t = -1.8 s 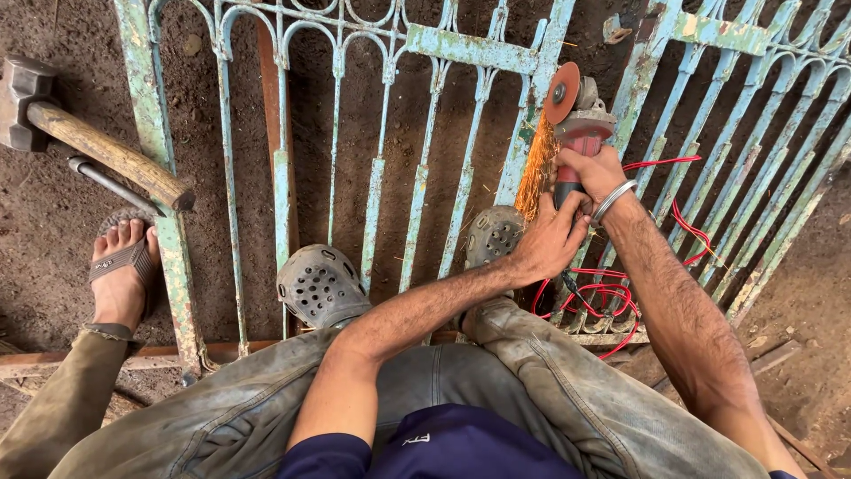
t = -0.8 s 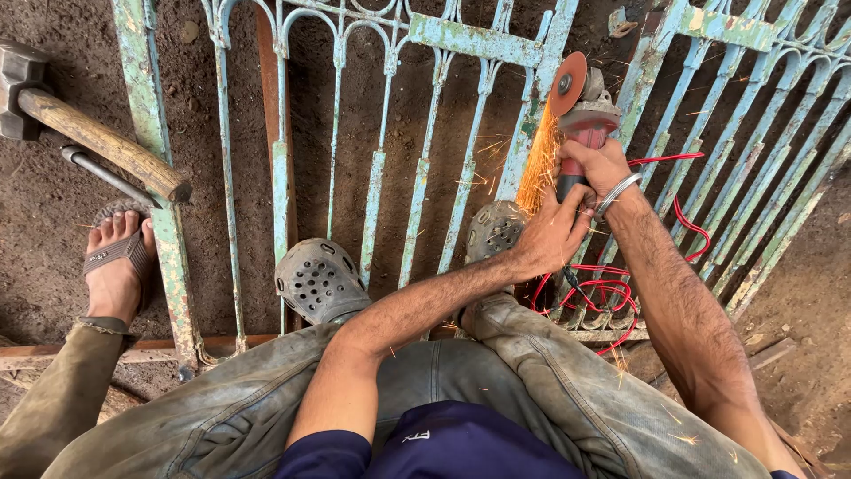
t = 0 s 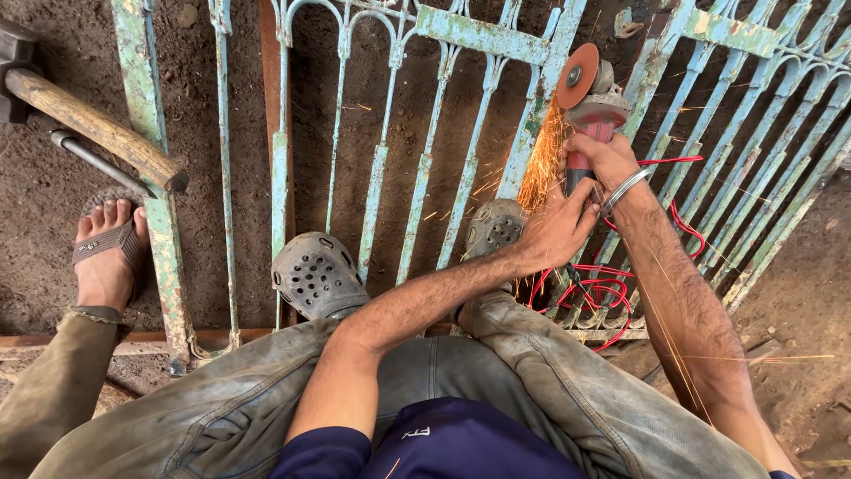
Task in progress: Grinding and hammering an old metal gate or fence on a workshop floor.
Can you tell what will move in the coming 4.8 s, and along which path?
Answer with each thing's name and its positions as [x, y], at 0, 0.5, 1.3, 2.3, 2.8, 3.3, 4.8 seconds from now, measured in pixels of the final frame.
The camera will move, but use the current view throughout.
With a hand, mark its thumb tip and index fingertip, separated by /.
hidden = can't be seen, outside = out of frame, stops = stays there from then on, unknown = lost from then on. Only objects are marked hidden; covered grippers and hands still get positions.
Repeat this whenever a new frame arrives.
red angle grinder with orange disc: [592, 129] [594, 124] [593, 124] [596, 115] [633, 106] [587, 107] [548, 179]
left hand: [595, 209]/[596, 191] [598, 205]/[600, 185] [601, 203]/[603, 181] [606, 193]/[607, 172] [616, 197]/[620, 172] [582, 171]/[549, 164] [519, 240]/[502, 213]
right hand: [570, 145]/[571, 148] [572, 137]/[572, 141] [572, 138]/[570, 140] [577, 126]/[585, 125] [610, 115]/[609, 114] [557, 116]/[560, 113] [515, 190]/[522, 196]

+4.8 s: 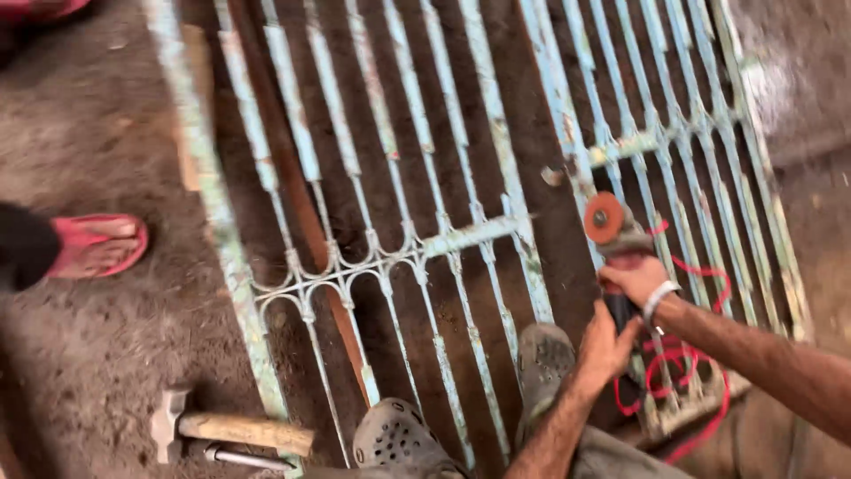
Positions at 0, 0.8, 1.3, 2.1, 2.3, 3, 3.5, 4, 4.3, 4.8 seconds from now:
red angle grinder with orange disc: [622, 258] [603, 238] [609, 223] stops
left hand: [635, 315]/[603, 301] [634, 286]/[606, 265] [640, 272]/[615, 264] [653, 265]/[627, 274] stops
right hand: [601, 278]/[609, 279] [594, 249]/[607, 238] [599, 239]/[608, 232] stops

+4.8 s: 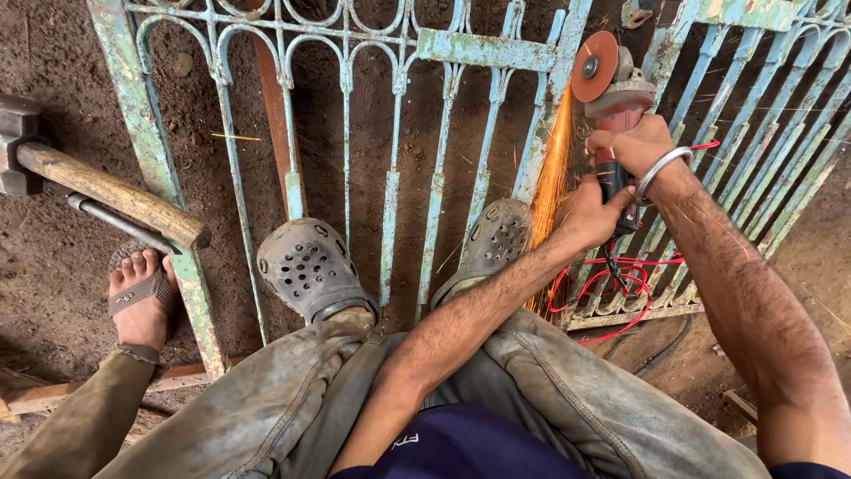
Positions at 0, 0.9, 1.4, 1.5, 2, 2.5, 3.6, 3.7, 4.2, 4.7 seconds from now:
red angle grinder with orange disc: [616, 120] [617, 119] [616, 119] [615, 121] [607, 120] [606, 120] [608, 121] [610, 120] [608, 120] [652, 117]
left hand: [635, 191]/[602, 196] [637, 190]/[605, 198] [635, 188]/[603, 195] [633, 190]/[598, 199] [623, 191]/[610, 199] [617, 191]/[602, 193] [621, 193]/[609, 200] [624, 191]/[608, 190] [621, 193]/[602, 190] [618, 178]/[562, 196]
right hand: [594, 143]/[601, 146] [594, 142]/[603, 141] [593, 139]/[602, 141] [592, 141]/[600, 141] [584, 140]/[592, 147] [581, 142]/[589, 155] [584, 142]/[594, 152] [586, 141]/[597, 153] [585, 142]/[596, 155] [623, 126]/[630, 124]

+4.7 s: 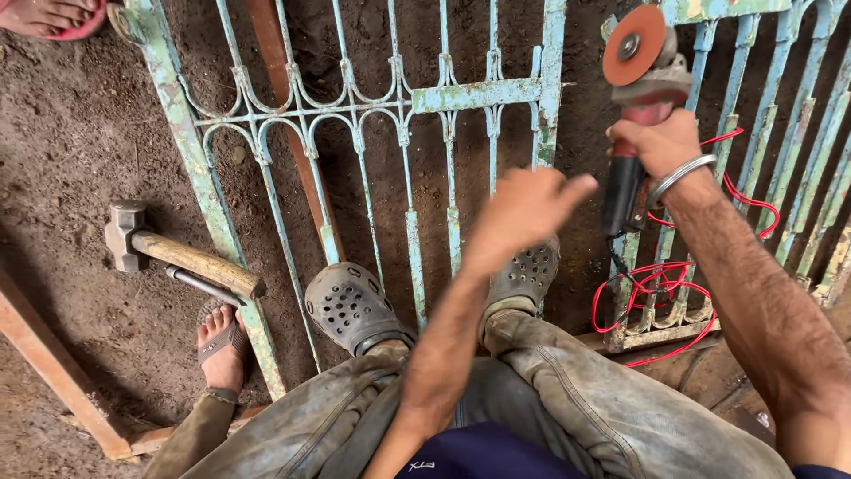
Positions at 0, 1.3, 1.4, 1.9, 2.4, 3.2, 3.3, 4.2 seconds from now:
red angle grinder with orange disc: [642, 116] [614, 122] [616, 118] [630, 140] [627, 114] [593, 115] [591, 117] [585, 122]
left hand: [595, 184]/[552, 209] [501, 187]/[450, 210] [537, 198]/[487, 213] [540, 231]/[482, 239] [530, 202]/[479, 211] [599, 212]/[555, 228] [600, 211]/[564, 225] [602, 203]/[598, 198]
right hand: [614, 130]/[622, 127] [590, 134]/[608, 123] [589, 137]/[596, 130] [605, 155]/[610, 151] [598, 131]/[605, 129] [571, 133]/[581, 141] [570, 132]/[579, 138] [563, 141]/[580, 151]

